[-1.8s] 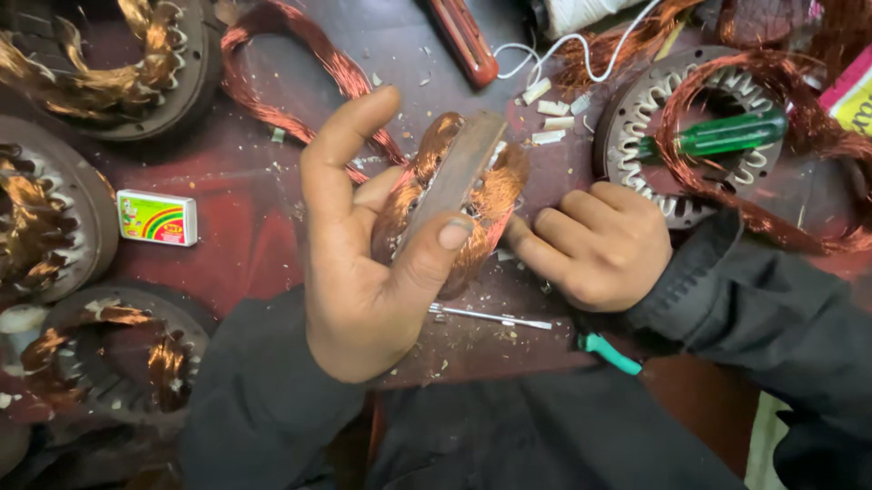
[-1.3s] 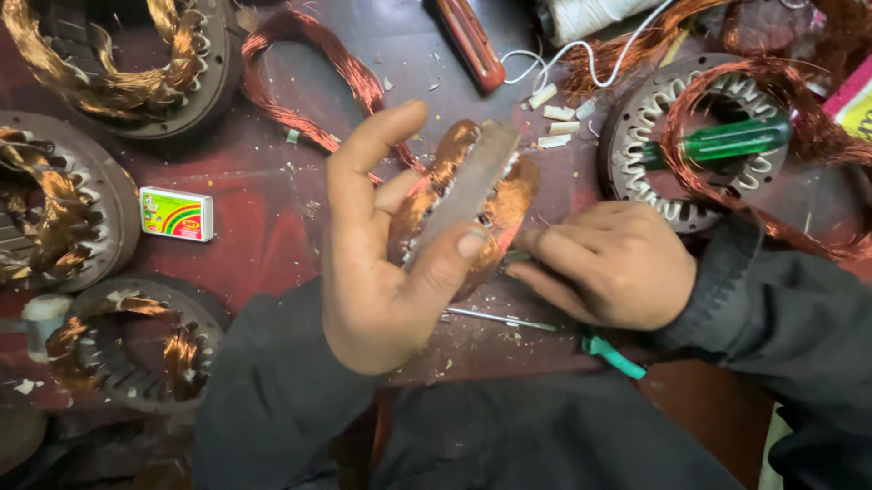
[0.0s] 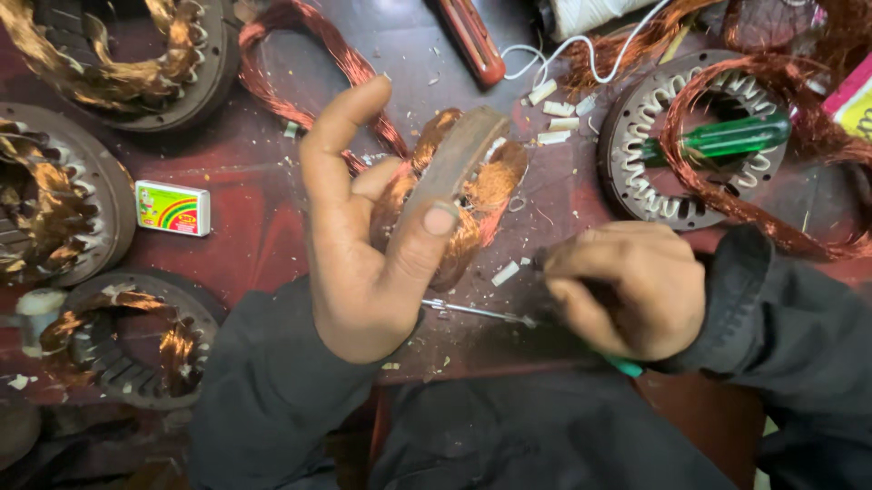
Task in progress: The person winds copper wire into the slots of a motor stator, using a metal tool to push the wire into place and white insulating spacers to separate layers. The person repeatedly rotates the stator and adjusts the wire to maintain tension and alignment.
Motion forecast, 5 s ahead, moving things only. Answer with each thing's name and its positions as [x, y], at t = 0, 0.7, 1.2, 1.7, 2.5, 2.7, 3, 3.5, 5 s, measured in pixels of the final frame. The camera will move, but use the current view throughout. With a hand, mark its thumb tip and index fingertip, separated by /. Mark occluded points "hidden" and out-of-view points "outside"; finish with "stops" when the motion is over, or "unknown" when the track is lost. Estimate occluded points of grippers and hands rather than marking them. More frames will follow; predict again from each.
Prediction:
copper-wound motor stator: [450, 191] [452, 176] [455, 186] [471, 184] [449, 172] [449, 174] [448, 172] [447, 172] [424, 178]
left hand: [443, 210]/[372, 104] [481, 225]/[384, 85] [514, 254]/[369, 96] [474, 216]/[403, 105] [442, 191]/[400, 108] [442, 192]/[397, 107] [444, 188]/[397, 107] [443, 191]/[394, 107] [417, 169]/[361, 93]
right hand: [541, 278]/[543, 261] [556, 231]/[549, 209] [568, 238]/[558, 212] [541, 229]/[537, 198] [507, 254]/[489, 230] [495, 250]/[483, 230] [482, 245]/[480, 228] [487, 247]/[480, 227] [476, 248]/[462, 226]

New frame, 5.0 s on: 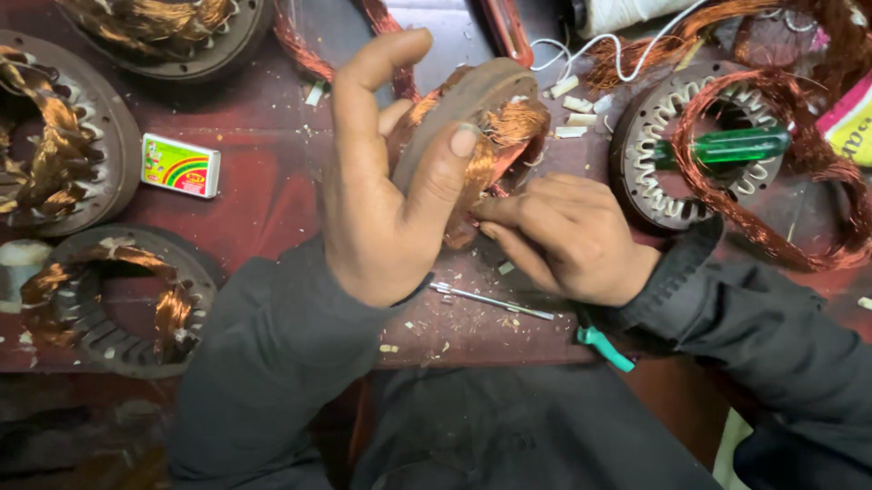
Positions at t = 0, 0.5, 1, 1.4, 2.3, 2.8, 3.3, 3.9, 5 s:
copper-wound motor stator: [466, 142] [475, 138] [480, 137] [488, 136] [474, 136] [475, 150] [498, 152] [494, 137] [488, 133]
left hand: [462, 131]/[414, 49] [476, 146]/[427, 61] [481, 154]/[433, 65] [491, 159]/[438, 72] [467, 140]/[418, 68] [462, 141]/[419, 81] [492, 175]/[442, 75] [519, 173]/[460, 62] [503, 162]/[458, 70]
right hand: [492, 230]/[482, 206] [492, 221]/[494, 202] [502, 228]/[497, 205] [509, 226]/[500, 203] [489, 222]/[494, 204] [487, 224]/[494, 208] [548, 221]/[544, 201] [547, 210]/[531, 175] [550, 215]/[524, 169]

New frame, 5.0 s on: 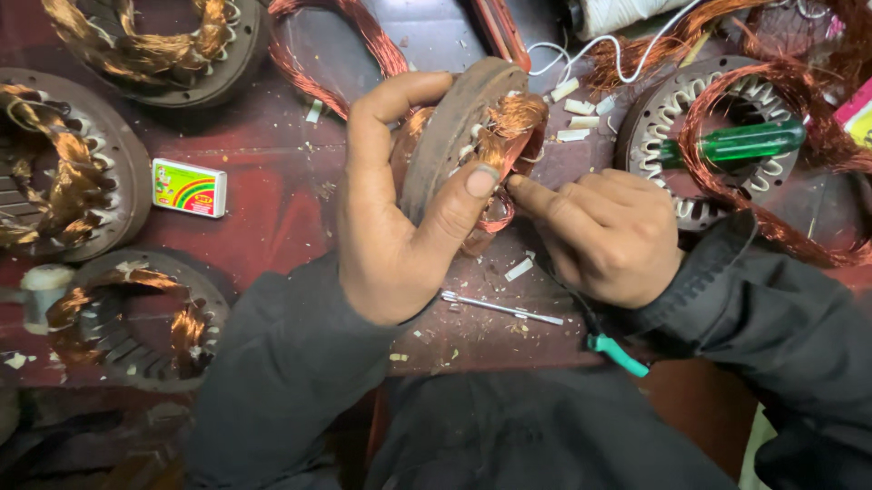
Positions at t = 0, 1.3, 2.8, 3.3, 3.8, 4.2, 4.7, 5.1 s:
copper-wound motor stator: [470, 146] [475, 147] [458, 148] [465, 148] [479, 159] [473, 159] [458, 161] [461, 150]
short piece of white string: hidden hidden hidden [531, 248] [530, 248] [530, 248] [565, 192] [598, 270]
left hand: [486, 173]/[438, 87] [487, 170]/[435, 72] [484, 163]/[419, 87] [492, 171]/[427, 96] [517, 195]/[449, 92] [504, 188]/[430, 93] [464, 176]/[411, 87] [455, 177]/[401, 87]
right hand: [545, 220]/[514, 176] [535, 203]/[514, 174] [529, 199]/[517, 183] [545, 204]/[532, 192] [550, 197]/[538, 182] [544, 212]/[540, 199] [609, 224]/[603, 213] [681, 282]/[656, 272]

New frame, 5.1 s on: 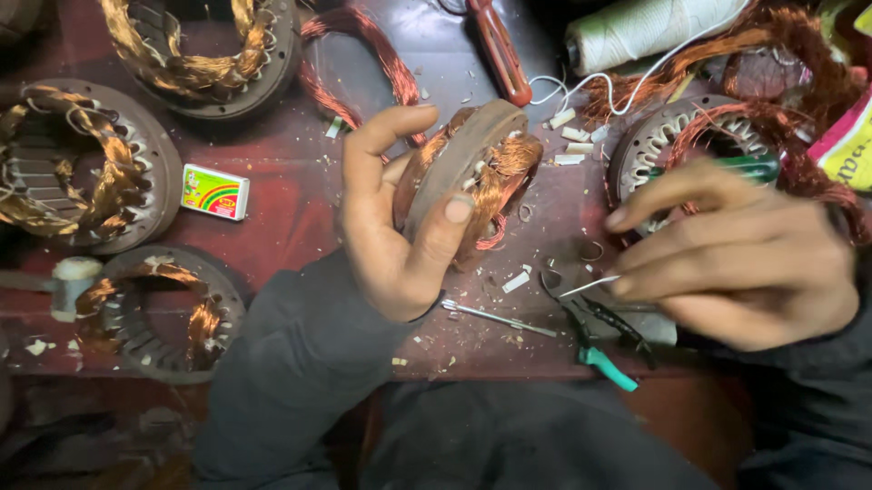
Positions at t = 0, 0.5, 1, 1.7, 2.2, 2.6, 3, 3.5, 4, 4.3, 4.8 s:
copper-wound motor stator: [466, 174] [464, 177] [462, 168] [460, 173] [461, 172] [465, 189] [478, 194] [470, 190] [477, 191] stops
cutting pliers with teal grip: [589, 316] [589, 316] [589, 316] [589, 316] [589, 316] [589, 316] [582, 326] [600, 349] [571, 262] [561, 239] [558, 241]
short piece of white string: [589, 286] [724, 292] [631, 251] [545, 212] stops
left hand: [460, 197]/[415, 119] [464, 204]/[419, 126] [452, 199]/[418, 135] [457, 200]/[421, 136] [452, 196]/[405, 133] [465, 214]/[417, 143] [488, 242]/[436, 150] [478, 229]/[427, 142] [482, 229]/[440, 150] stops
right hand: [662, 296]/[640, 286] [743, 311]/[730, 281] [562, 300]/[528, 271] [513, 305]/[511, 243] [497, 262]/[499, 229] [525, 286]/[506, 241] [575, 362]/[613, 316] [596, 396]/[622, 363] [599, 314]/[587, 269] [576, 286]/[574, 233] [572, 283]/[575, 233]

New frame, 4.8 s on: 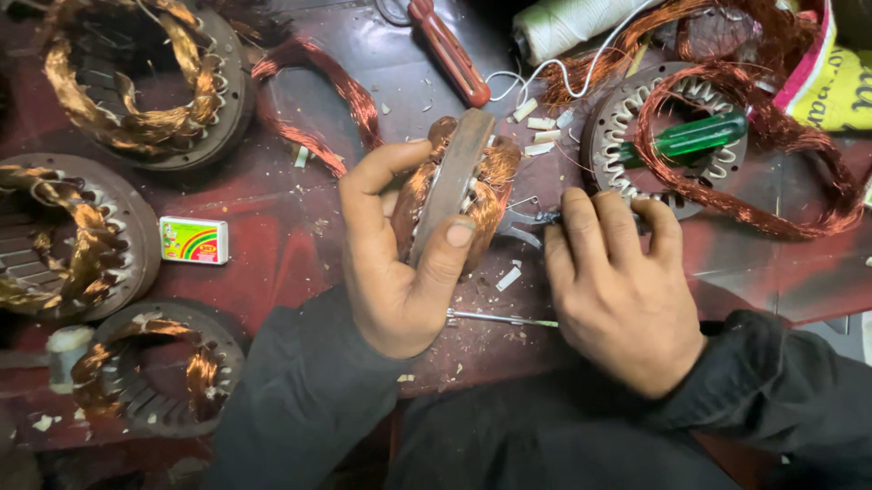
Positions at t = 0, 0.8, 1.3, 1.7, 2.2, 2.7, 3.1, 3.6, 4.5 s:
copper-wound motor stator: [455, 186] [453, 185] [463, 187] [450, 178] [445, 179] [438, 181] [447, 187] [428, 178] [441, 185]
cutting pliers with teal grip: [541, 227] [536, 232] [543, 233] [538, 232] [533, 231] [532, 239] [535, 246] [537, 239] [537, 221]
left hand: [462, 223]/[412, 158] [457, 215]/[411, 155] [462, 217]/[410, 141] [452, 210]/[396, 137] [443, 204]/[389, 137] [444, 206]/[383, 139] [459, 215]/[409, 159] [424, 197]/[387, 153] [447, 210]/[408, 168]
right hand: [565, 266]/[560, 216] [567, 259]/[583, 219] [575, 270]/[573, 249] [563, 261]/[566, 238] [571, 275]/[561, 248] [569, 278]/[553, 247] [566, 284]/[553, 251] [572, 276]/[542, 254] [556, 252]/[549, 208]

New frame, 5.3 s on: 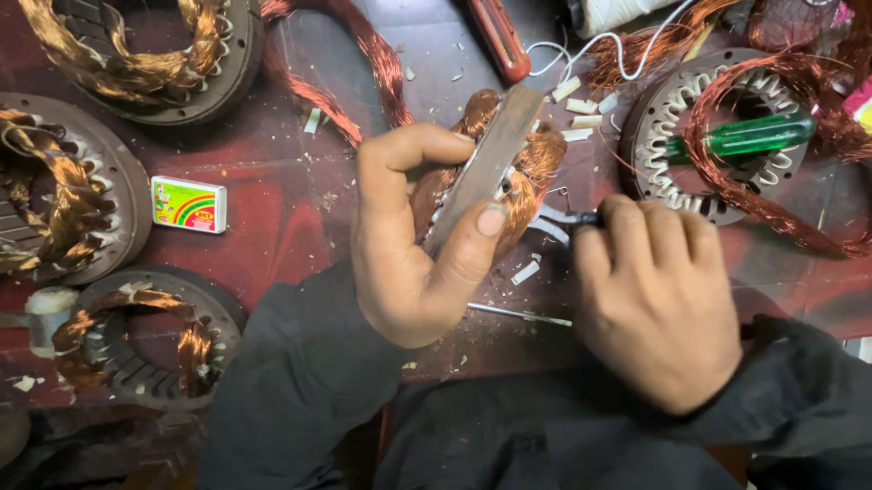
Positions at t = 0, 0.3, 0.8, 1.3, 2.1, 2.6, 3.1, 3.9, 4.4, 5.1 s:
copper-wound motor stator: [486, 173] [488, 175] [491, 174] [490, 175] [502, 177] [488, 175] [489, 175] [495, 175] [500, 181] [519, 186]
cutting pliers with teal grip: [567, 226] [564, 233] [566, 229] [568, 230] [567, 224] [559, 226] [590, 240] [559, 221] [578, 231] [568, 292]
left hand: [489, 215]/[448, 160] [490, 216]/[449, 161] [489, 212]/[447, 156] [487, 211]/[449, 158] [504, 220]/[464, 163] [484, 211]/[444, 155] [484, 215]/[445, 158] [498, 214]/[457, 158] [500, 221]/[460, 162] [524, 232]/[481, 166]
right hand: [593, 262]/[597, 235] [589, 258]/[602, 247] [594, 256]/[605, 237] [592, 245]/[599, 228] [591, 255]/[603, 220] [589, 263]/[604, 238] [610, 282]/[600, 232] [587, 250]/[607, 223] [603, 273]/[606, 242] [602, 335]/[589, 290]

